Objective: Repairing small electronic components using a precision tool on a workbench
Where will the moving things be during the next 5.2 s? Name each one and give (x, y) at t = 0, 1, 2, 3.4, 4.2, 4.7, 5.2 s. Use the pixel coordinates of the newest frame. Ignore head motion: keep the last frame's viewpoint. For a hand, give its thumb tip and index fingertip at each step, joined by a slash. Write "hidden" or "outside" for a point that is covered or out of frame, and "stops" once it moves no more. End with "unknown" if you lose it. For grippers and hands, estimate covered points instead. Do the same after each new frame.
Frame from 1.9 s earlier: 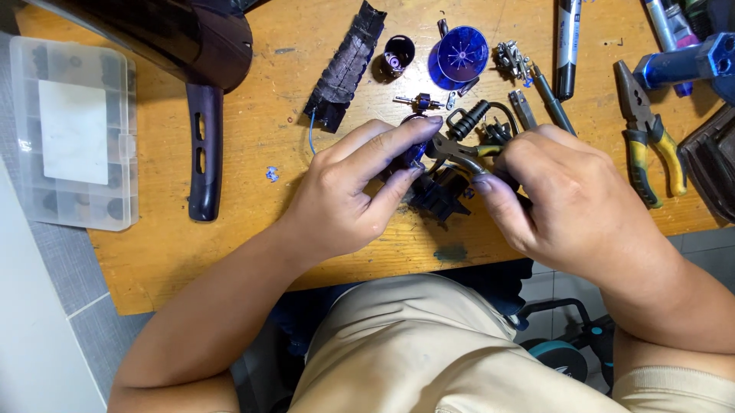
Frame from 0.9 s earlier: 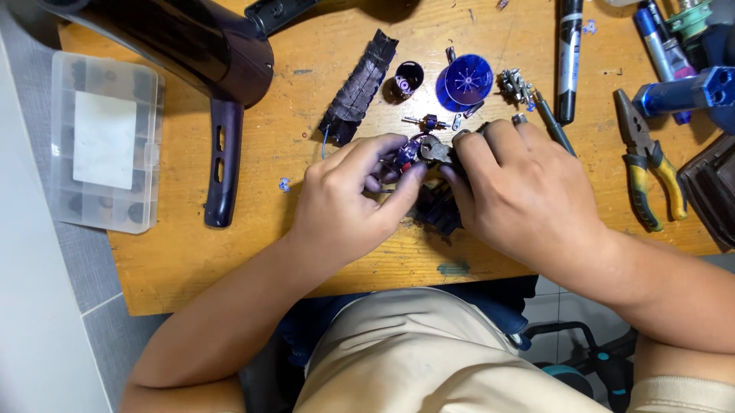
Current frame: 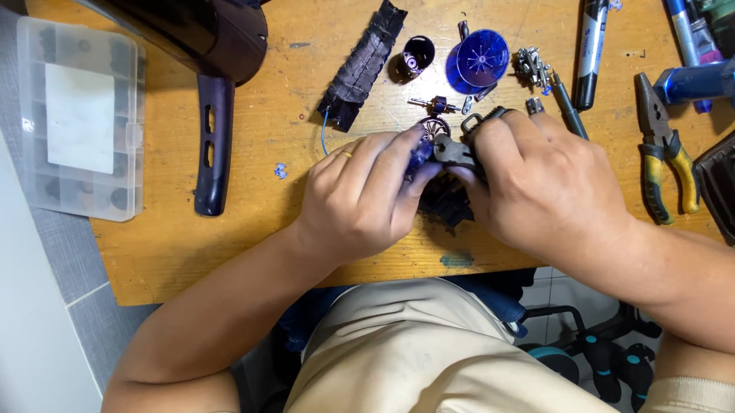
small round blue motor end cap: (420, 155) (409, 132) (415, 124) (422, 121) (417, 130) stops
left hand: (431, 168)/(418, 131) (410, 135)/(416, 129) (410, 113)/(422, 118) (423, 122)/(426, 113) (423, 140)/(414, 120) (421, 139)/(413, 122) (428, 139)/(425, 121)
right hand: (458, 172)/(505, 157) (441, 174)/(477, 167) (444, 163)/(475, 157) (454, 160)/(471, 146) (460, 161)/(495, 177) (440, 162)/(499, 148) (445, 164)/(480, 164)

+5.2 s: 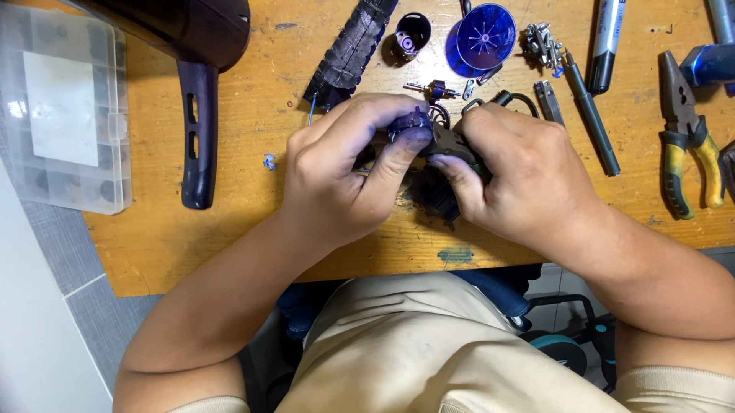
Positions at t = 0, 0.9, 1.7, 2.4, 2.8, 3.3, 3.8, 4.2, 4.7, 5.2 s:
small round blue motor end cap: (409, 125) (418, 121) (436, 191) (430, 162) (422, 145) (416, 139) (411, 141) (417, 145) (417, 146) (419, 157)
small cutting pliers with green-yellow handles: (462, 149) (456, 155) (488, 182) (484, 153) (472, 143) (477, 136) (478, 130) (476, 139) (476, 138) (476, 152)
left hand: (419, 130)/(415, 111) (411, 107)/(429, 114) (419, 195)/(420, 188) (435, 199)/(408, 116) (429, 172)/(421, 125) (420, 162)/(417, 117) (415, 168)/(410, 121) (421, 172)/(417, 119) (419, 171)/(416, 120) (425, 180)/(417, 135)
right hand: (442, 155)/(480, 156) (438, 158)/(478, 159) (473, 168)/(497, 142) (471, 151)/(498, 123) (459, 145)/(484, 122) (461, 145)/(518, 152) (461, 142)/(510, 136) (457, 145)/(512, 151) (463, 147)/(513, 146) (446, 174)/(491, 116)

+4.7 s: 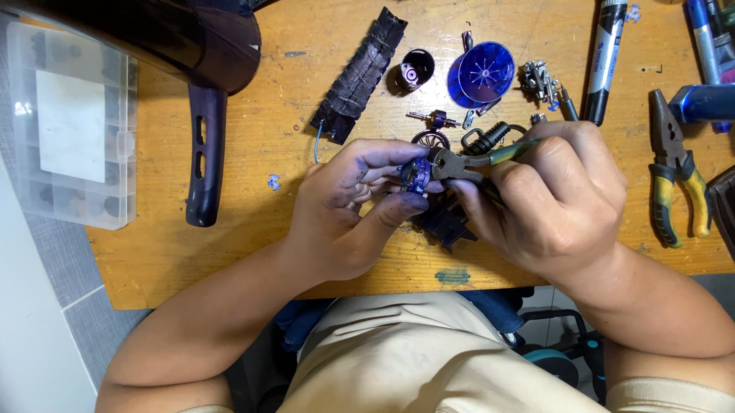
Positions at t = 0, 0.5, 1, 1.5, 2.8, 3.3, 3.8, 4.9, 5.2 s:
small round blue motor end cap: (416, 176) (418, 186) (419, 185) (416, 184) (416, 171) (416, 178) (416, 191) (417, 159) (423, 141)
small cutting pliers with green-yellow handles: (472, 169) (472, 181) (466, 179) (462, 180) (471, 175) (471, 176) (468, 192) (463, 170) (462, 155)
left hand: (418, 200)/(416, 151) (423, 208)/(416, 165) (421, 205)/(426, 169) (422, 205)/(417, 175) (415, 196)/(419, 155) (406, 197)/(422, 158) (405, 202)/(427, 172) (420, 169)/(414, 149) (421, 146)/(418, 128)
right hand: (459, 177)/(508, 177) (443, 202)/(487, 148) (451, 184)/(486, 158) (451, 179)/(481, 163) (454, 186)/(500, 195) (453, 186)/(508, 199) (456, 201)/(461, 173) (453, 178)/(479, 177) (456, 164)/(481, 174)

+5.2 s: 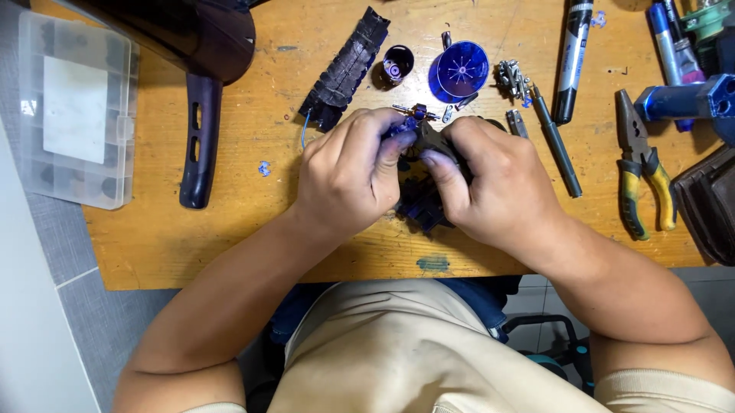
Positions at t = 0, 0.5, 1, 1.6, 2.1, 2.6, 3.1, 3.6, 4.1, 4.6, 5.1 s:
small round blue motor end cap: (402, 130) (405, 132) (415, 131) (415, 123) (414, 118) (415, 119) (415, 123) (405, 154) (431, 215) (432, 208) (437, 207)
small cutting pliers with green-yellow handles: (441, 147) (437, 149) (432, 142) (436, 133) (435, 133) (436, 135) (435, 139) (446, 166) (469, 196) (464, 190) (464, 187)
left hand: (400, 134)/(399, 119) (407, 137)/(400, 123) (415, 133)/(404, 121) (408, 112)/(401, 126) (407, 103)/(397, 127) (407, 103)/(395, 128) (405, 104)/(396, 127) (405, 172)/(396, 157) (437, 243)/(436, 188) (444, 243)/(399, 179) (453, 243)/(404, 181)
right hand: (436, 154)/(458, 165) (432, 166)/(450, 171) (430, 160)/(448, 175) (432, 152)/(454, 165) (433, 153)/(457, 162) (434, 157)/(456, 163) (433, 159)/(457, 164) (438, 181)/(465, 193) (466, 214)/(466, 161) (461, 205)/(449, 164) (459, 208)/(449, 172)

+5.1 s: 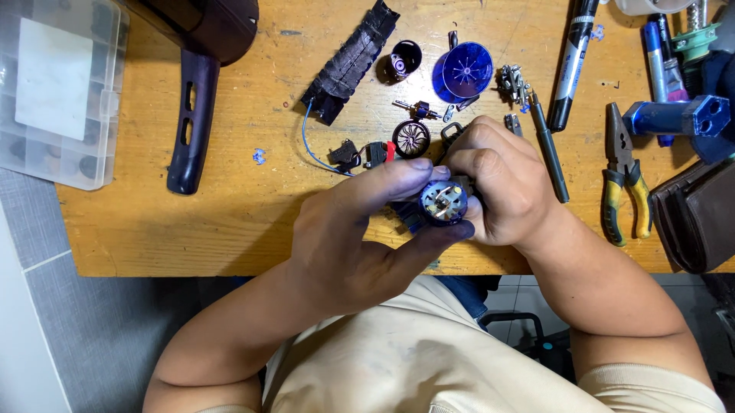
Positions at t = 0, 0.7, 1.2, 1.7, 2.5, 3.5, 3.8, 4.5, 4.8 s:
small round blue motor end cap: (443, 202) (475, 214) (481, 213) (482, 208) (393, 135) (391, 131) (383, 125) (400, 150) (403, 155)
small cutting pliers with green-yellow handles: (465, 185) hidden hidden hidden (563, 162) (575, 159) stops
slim dark gray precision screwdriver: (548, 147) (548, 147) (548, 147) (548, 147) (548, 147) (615, 110) (501, 159) (533, 189) (523, 194)
left hand: (455, 239)/(412, 174) (497, 238)/(456, 193) (504, 235)/(463, 194) (514, 234)/(466, 191) (410, 164)/(366, 90) (398, 157)/(390, 111) (399, 156)/(369, 107) (418, 177)/(386, 139) (422, 179)/(392, 148)
right hand: (462, 204)/(450, 169) (463, 199)/(444, 182) (456, 195)/(441, 184) (457, 194)/(440, 185) (577, 191)/(576, 119) (614, 139)/(616, 94) (515, 159)/(495, 155) (467, 184)/(473, 162) (456, 184)/(465, 161)

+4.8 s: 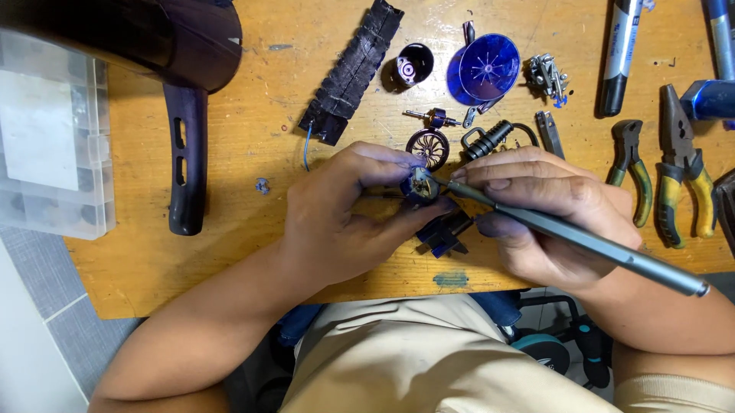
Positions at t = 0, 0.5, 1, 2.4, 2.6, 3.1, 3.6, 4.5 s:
small round blue motor end cap: (420, 186) (421, 184) (420, 175) (420, 173) (419, 173) (424, 163) (430, 187) (418, 182)
slim dark gray precision screwdriver: (574, 235) (552, 239) (528, 242) (489, 266) (487, 265) (544, 262) (524, 235) (485, 204)
left hand: (445, 210)/(407, 180) (446, 210)/(407, 177) (433, 194)/(407, 177) (432, 192)/(402, 176) (432, 192)/(404, 174) (433, 189)/(412, 137) (431, 200)/(429, 175) (420, 195)/(428, 160)
right hand: (486, 218)/(495, 188) (483, 216)/(486, 191) (465, 211)/(465, 190) (443, 234)/(456, 201) (443, 233)/(458, 204) (466, 198)/(462, 195) (455, 198)/(463, 181) (439, 184)/(435, 170)

